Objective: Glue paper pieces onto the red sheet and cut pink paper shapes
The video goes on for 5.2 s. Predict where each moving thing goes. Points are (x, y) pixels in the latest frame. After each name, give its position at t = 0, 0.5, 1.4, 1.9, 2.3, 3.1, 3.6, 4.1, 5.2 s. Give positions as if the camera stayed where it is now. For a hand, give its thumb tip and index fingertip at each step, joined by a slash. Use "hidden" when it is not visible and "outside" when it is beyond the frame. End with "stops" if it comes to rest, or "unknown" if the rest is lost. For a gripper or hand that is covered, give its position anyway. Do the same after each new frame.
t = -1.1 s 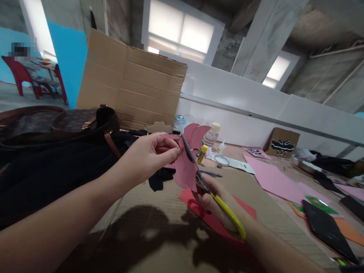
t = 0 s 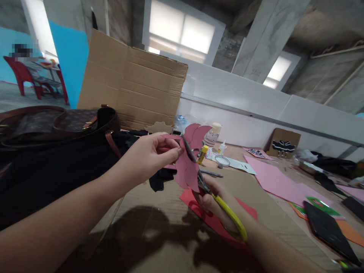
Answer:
yellow and red handled scissors: (205, 187) (206, 187) (204, 178) (201, 185) (206, 195) (206, 195) (206, 189) hidden (211, 173)
pink paper cutout: (188, 156) (189, 156) (181, 145) (187, 159) (191, 174) (191, 178) (189, 163) (188, 153) (186, 147)
left hand: (186, 150)/(180, 151) (186, 150)/(181, 150) (179, 140)/(173, 143) (187, 156)/(184, 153) (192, 170)/(189, 170) (190, 172)/(189, 177) (189, 158)/(184, 158) (190, 150)/(180, 150) (184, 143)/(179, 147)
right hand: (202, 196)/(195, 196) (201, 197)/(195, 196) (197, 187)/(195, 180) (198, 186)/(194, 176) (193, 171)/(190, 172) (192, 174)/(191, 176) (208, 197)/(211, 194) unknown

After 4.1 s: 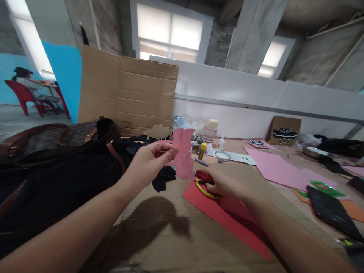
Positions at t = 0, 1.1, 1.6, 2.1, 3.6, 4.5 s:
yellow and red handled scissors: hidden (205, 169) (202, 171) (202, 172) (200, 176) (199, 176)
left hand: (183, 150)/(176, 151) (176, 144)/(174, 148) (177, 142)/(171, 145) (176, 144)/(172, 149) (182, 149)/(176, 152) (182, 153)/(178, 153)

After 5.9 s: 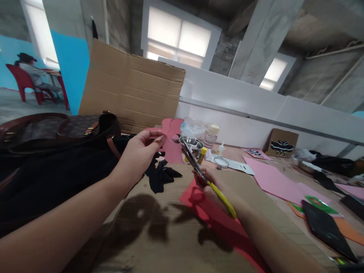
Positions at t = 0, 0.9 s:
yellow and red handled scissors: (202, 177) (222, 170)
pink paper cutout: (172, 141) (194, 175)
left hand: (170, 136)/(166, 135) (194, 172)/(188, 155)
right hand: (201, 187)/(194, 175) (205, 178)/(208, 166)

